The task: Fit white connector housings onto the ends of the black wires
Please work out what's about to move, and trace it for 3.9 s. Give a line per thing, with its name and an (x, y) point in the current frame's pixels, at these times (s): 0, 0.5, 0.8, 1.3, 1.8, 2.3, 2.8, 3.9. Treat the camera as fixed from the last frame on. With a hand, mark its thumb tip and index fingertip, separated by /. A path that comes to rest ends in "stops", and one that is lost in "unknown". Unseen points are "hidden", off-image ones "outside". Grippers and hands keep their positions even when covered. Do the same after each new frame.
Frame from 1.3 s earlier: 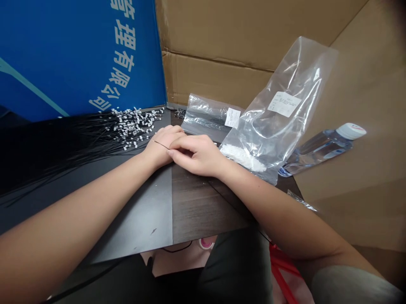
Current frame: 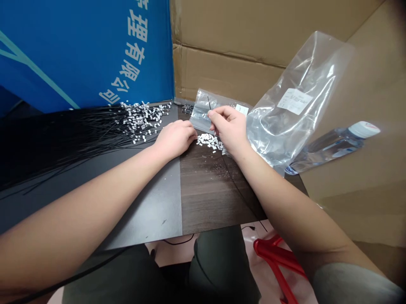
small white connector housing: hidden hidden hidden hidden (192, 134) (194, 136) (179, 116) (185, 128)
left hand: (195, 136)/(195, 140) (193, 135)/(192, 139) (193, 138)/(192, 141) (192, 135)/(192, 139) (190, 131)/(191, 136) (193, 135)/(191, 139) (180, 116)/(177, 118) (188, 127)/(184, 131)
right hand: (209, 112)/(211, 118) (207, 115)/(209, 122) (205, 116)/(208, 123) (201, 120)/(202, 127) (201, 120)/(203, 126) (201, 121)/(202, 127) (200, 118)/(202, 122) (196, 126)/(196, 125)

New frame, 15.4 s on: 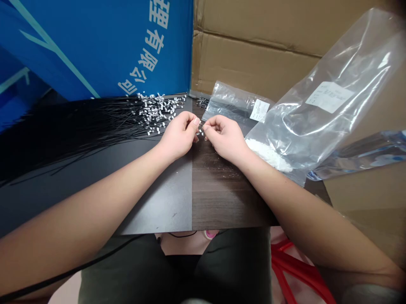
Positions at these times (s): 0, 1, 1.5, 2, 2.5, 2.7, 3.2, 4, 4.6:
thin black wire: hidden (236, 191) (231, 204) (229, 214) (222, 201) (224, 208) (222, 213) (216, 206) (212, 214)
small white connector housing: (200, 122) (202, 129) (199, 131) (200, 134) (201, 132) (201, 132) (204, 125) stops
left hand: (198, 120)/(196, 126) (209, 126)/(199, 134) (203, 130)/(195, 137) (202, 135)/(195, 142) (209, 132)/(199, 139) (209, 131)/(198, 139) (209, 126)/(202, 135) (211, 130)/(204, 135) (205, 137)/(201, 140)
right hand: (204, 128)/(206, 131) (206, 139)/(213, 145) (206, 132)/(205, 130) (202, 138)/(203, 138) (203, 136)/(206, 136) (203, 135)/(206, 136) (207, 126)/(209, 129) (208, 124)/(211, 124) (210, 126)/(211, 132)

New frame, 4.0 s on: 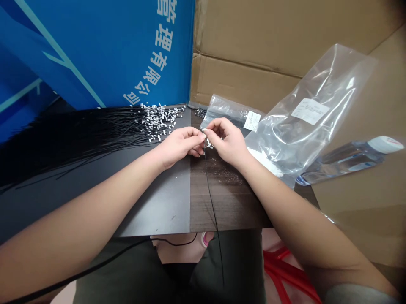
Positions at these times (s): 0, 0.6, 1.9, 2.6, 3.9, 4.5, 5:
thin black wire: (213, 209) (209, 217) (205, 214) (199, 214) (192, 213) (188, 209) (186, 204)
small white connector housing: (204, 133) (205, 135) (204, 140) stops
left hand: (209, 138)/(202, 143) (203, 144)/(199, 147) (204, 146)/(201, 150) (200, 143)/(197, 146) (198, 147)/(197, 149) (198, 147)/(197, 149) (201, 143)/(198, 147)
right hand: (206, 133)/(208, 133) (208, 135)/(208, 140) (206, 142)/(207, 146) (205, 141)/(206, 145) (206, 144)/(204, 149) (206, 144)/(205, 149) (204, 139)/(206, 144)

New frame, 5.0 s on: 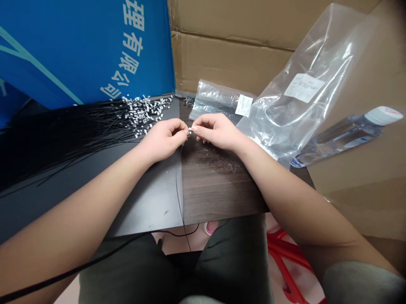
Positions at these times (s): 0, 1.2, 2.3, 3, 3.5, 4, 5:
thin black wire: (179, 198) (173, 191) (171, 191) (170, 189) (170, 188) (167, 189) (169, 194)

